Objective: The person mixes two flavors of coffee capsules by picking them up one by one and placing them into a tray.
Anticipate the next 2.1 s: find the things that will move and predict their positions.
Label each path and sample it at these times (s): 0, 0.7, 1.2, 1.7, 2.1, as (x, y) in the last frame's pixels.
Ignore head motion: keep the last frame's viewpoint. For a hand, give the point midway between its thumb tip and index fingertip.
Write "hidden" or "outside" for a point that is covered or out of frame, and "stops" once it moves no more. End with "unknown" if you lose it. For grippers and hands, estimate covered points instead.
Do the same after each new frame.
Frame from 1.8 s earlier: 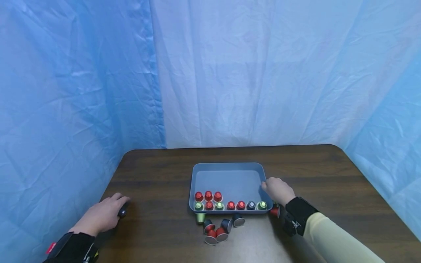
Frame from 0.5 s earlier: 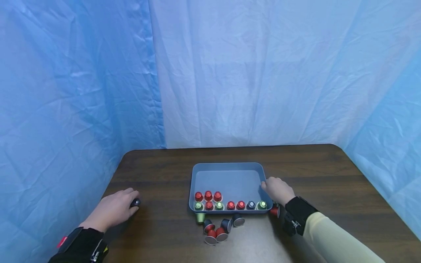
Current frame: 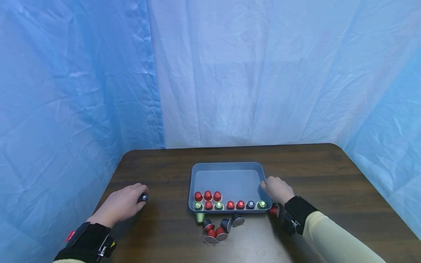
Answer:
dark blue coffee capsule: (143, 197) (159, 190) (168, 188) (182, 186) (194, 185)
left hand: (145, 200) (161, 191) (170, 190) (184, 188) (195, 188)

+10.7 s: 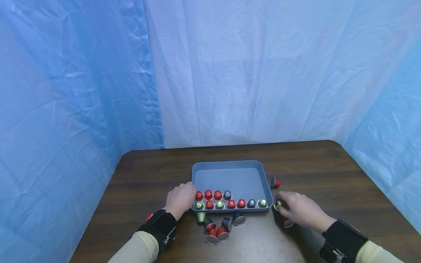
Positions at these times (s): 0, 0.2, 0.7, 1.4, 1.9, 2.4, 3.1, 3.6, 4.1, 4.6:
green coffee capsule: (278, 205) (278, 200) (278, 190) (260, 185) (245, 188) (239, 192) (236, 194) stops
right hand: (273, 205) (274, 201) (273, 191) (254, 187) (240, 190) (234, 193) (230, 196) (234, 190) (247, 181) (263, 177)

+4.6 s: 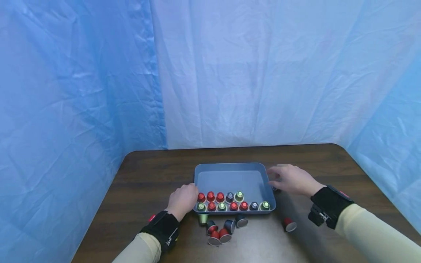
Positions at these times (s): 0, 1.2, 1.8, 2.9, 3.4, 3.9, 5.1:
red coffee capsule: hidden (277, 187) (280, 187) (280, 177) (261, 182) (252, 191) (251, 196)
right hand: (266, 179) (273, 190) (274, 188) (274, 180) (256, 187) (247, 195) (246, 199)

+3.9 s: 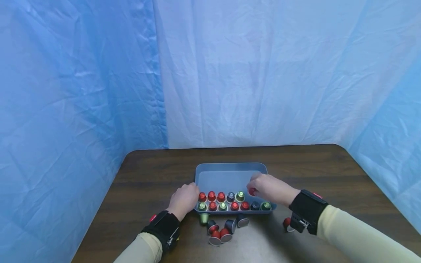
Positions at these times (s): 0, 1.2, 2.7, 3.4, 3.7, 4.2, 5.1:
right hand: (248, 195) (247, 198) (263, 193) (280, 202) (281, 207) (280, 218) (284, 225)

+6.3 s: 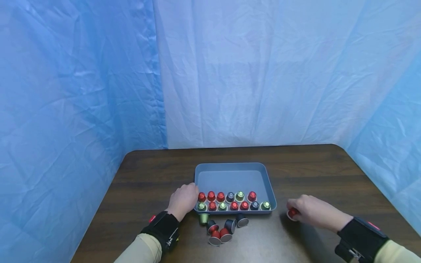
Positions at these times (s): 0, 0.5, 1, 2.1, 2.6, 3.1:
red coffee capsule: (293, 213) (293, 210) (287, 191) (262, 195) stops
right hand: (287, 217) (290, 213) (282, 196) (258, 198) (258, 198) (255, 192)

